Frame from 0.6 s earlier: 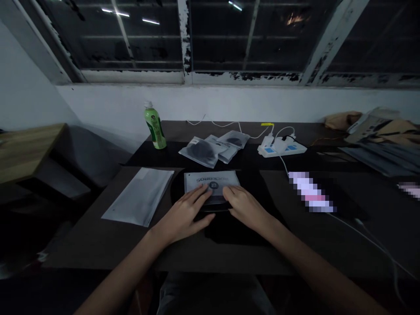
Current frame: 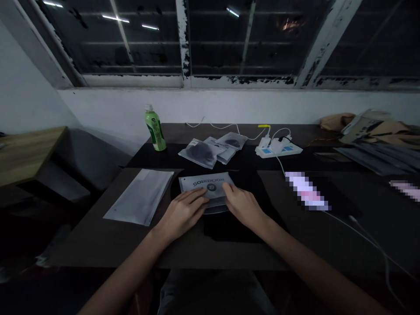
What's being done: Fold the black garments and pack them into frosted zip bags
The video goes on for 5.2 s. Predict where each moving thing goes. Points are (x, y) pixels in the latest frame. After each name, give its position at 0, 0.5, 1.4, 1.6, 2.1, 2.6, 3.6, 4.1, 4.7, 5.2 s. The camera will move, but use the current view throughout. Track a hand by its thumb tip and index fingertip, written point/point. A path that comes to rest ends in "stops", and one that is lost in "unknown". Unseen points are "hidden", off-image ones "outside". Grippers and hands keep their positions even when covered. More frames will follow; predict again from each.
frosted zip bag with printed logo: (209, 191) (211, 192) (207, 195) (201, 183) (199, 158) stops
black garment: (228, 224) (228, 224) (228, 224) (228, 224) (228, 224) (222, 218) (223, 206) (218, 224) (216, 237) (217, 235)
left hand: (204, 206)/(209, 201) (185, 210)/(183, 218) (179, 206)/(175, 220) (171, 202)/(179, 213) (180, 210)/(182, 202) (181, 215)/(185, 210) (179, 177)/(175, 178) (159, 217)/(153, 217) (156, 252)/(166, 240) (219, 263)/(214, 216)
right hand: (230, 199)/(223, 192) (202, 221)/(195, 215) (240, 203)/(231, 196) (230, 186)/(219, 181) (224, 167)/(220, 163) (248, 190)/(240, 185) (260, 175)/(260, 176) (288, 242)/(279, 239) (284, 257)/(281, 261) (236, 227)/(233, 206)

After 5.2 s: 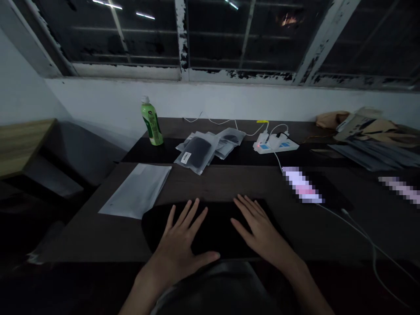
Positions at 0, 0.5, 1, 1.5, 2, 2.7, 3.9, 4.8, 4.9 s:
black garment: (215, 227) (226, 222) (233, 212) (218, 213) (228, 199) (221, 210) (231, 214) (216, 204) (216, 204)
plain frosted zip bag: (137, 190) (137, 190) (137, 190) (137, 190) (137, 190) (137, 190) (139, 184) (214, 180) (213, 179)
right hand: (234, 220)/(231, 200) (264, 202)/(266, 200) (261, 175)/(266, 174) (243, 194)/(249, 202) (246, 186)/(246, 185) (231, 241)/(223, 234) (231, 205)/(222, 203) (231, 209)/(219, 207) (228, 206)/(216, 202)

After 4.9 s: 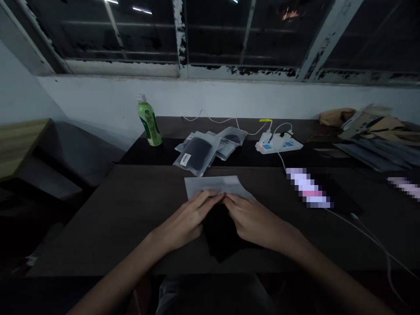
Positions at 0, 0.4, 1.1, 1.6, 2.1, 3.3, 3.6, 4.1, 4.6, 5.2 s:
black garment: (222, 230) (222, 230) (222, 230) (222, 230) (217, 215) (219, 198) hidden hidden hidden hidden
plain frosted zip bag: (215, 187) (215, 183) (210, 181) (213, 182) (211, 182) (216, 191) (216, 190) (215, 191) (216, 192) (209, 199)
left hand: (197, 220)/(227, 195) (201, 210)/(218, 199) (199, 209)/(213, 201) (191, 216)/(211, 202) (199, 208)/(210, 201) (203, 208)/(213, 208) (209, 210)/(219, 191) (208, 208)/(206, 192) (194, 204)/(192, 194) (193, 210)/(190, 191)
right hand: (231, 214)/(218, 208) (221, 198)/(220, 198) (233, 195)/(231, 185) (240, 211)/(232, 203) (236, 202)/(224, 200) (238, 202)/(226, 198) (228, 208)/(223, 198) (229, 208)/(226, 196) (244, 217)/(240, 200) (239, 224)/(231, 223)

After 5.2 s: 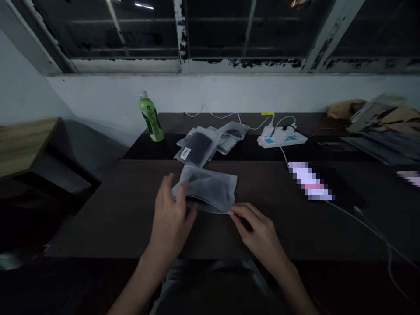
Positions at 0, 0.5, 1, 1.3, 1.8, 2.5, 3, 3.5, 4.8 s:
plain frosted zip bag: (207, 189) (201, 188) (198, 188) (208, 192) (211, 194) (212, 186) (210, 172) (203, 172) (203, 172)
frosted zip bag with barcode label: (234, 131) (234, 131) (234, 131) (234, 131) (234, 131) (234, 131) (234, 131) (231, 128) (211, 206)
left hand: (193, 201)/(189, 182) (219, 216)/(226, 210) (217, 216)/(222, 216) (191, 206)/(194, 211) (199, 210)/(203, 193) (212, 203)/(214, 186) (202, 184)/(205, 170) (216, 207)/(222, 206) (186, 224)/(183, 242)
right hand: (236, 214)/(228, 213) (232, 218)/(221, 212) (229, 220)/(217, 218) (250, 209)/(245, 211) (238, 212)/(232, 193) (218, 204)/(217, 187) (237, 157)/(234, 151) (242, 138)/(238, 131) (224, 240)/(217, 231)

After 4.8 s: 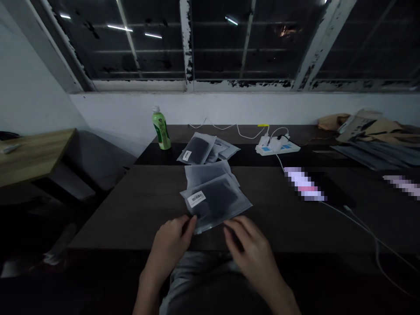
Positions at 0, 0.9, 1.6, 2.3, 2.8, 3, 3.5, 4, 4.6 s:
frosted zip bag with barcode label: (217, 201) (227, 198) (226, 199) (220, 207) (208, 217) (209, 218) (205, 227) (210, 224) (159, 206)
black garment: hidden hidden hidden hidden hidden hidden hidden (210, 219) (235, 204)
left hand: (195, 218)/(192, 234) (216, 219)/(215, 227) (215, 225)/(215, 234) (198, 224)/(194, 236) (209, 254)/(197, 272) (180, 209)/(179, 211) (176, 220)/(178, 235) (182, 216)/(182, 226) (134, 201)/(121, 203)
right hand: (229, 230)/(222, 223) (222, 230)/(215, 228) (227, 233)/(227, 241) (256, 216)/(258, 220) (245, 203)/(251, 213) (241, 214)/(241, 222) (232, 218)/(222, 214) (211, 222)/(212, 230) (253, 205)/(255, 207)

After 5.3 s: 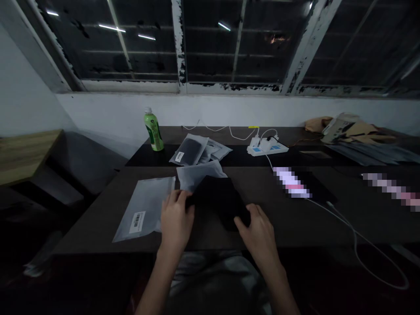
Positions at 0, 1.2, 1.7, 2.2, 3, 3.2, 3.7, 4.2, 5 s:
plain frosted zip bag: (199, 173) (199, 173) (199, 173) (199, 173) (199, 173) (199, 173) (199, 173) (202, 171) (230, 131)
black garment: (218, 200) (220, 212) (225, 195) (212, 218) (206, 218) (204, 223) (204, 220) (202, 219) (198, 197)
left hand: (187, 205)/(192, 195) (176, 200)/(175, 198) (183, 215)/(184, 219) (183, 207)/(180, 202) (179, 187)/(179, 190) (182, 187)/(183, 189) (178, 189)/(179, 187) (190, 189)/(194, 179) (196, 167)/(196, 165)
right hand: (240, 214)/(242, 212) (253, 191)/(252, 194) (253, 176)/(252, 181) (242, 215)/(226, 220) (253, 195)/(243, 185) (247, 187)/(246, 185) (252, 186)/(252, 189) (218, 171)/(219, 169) (254, 140)/(259, 142)

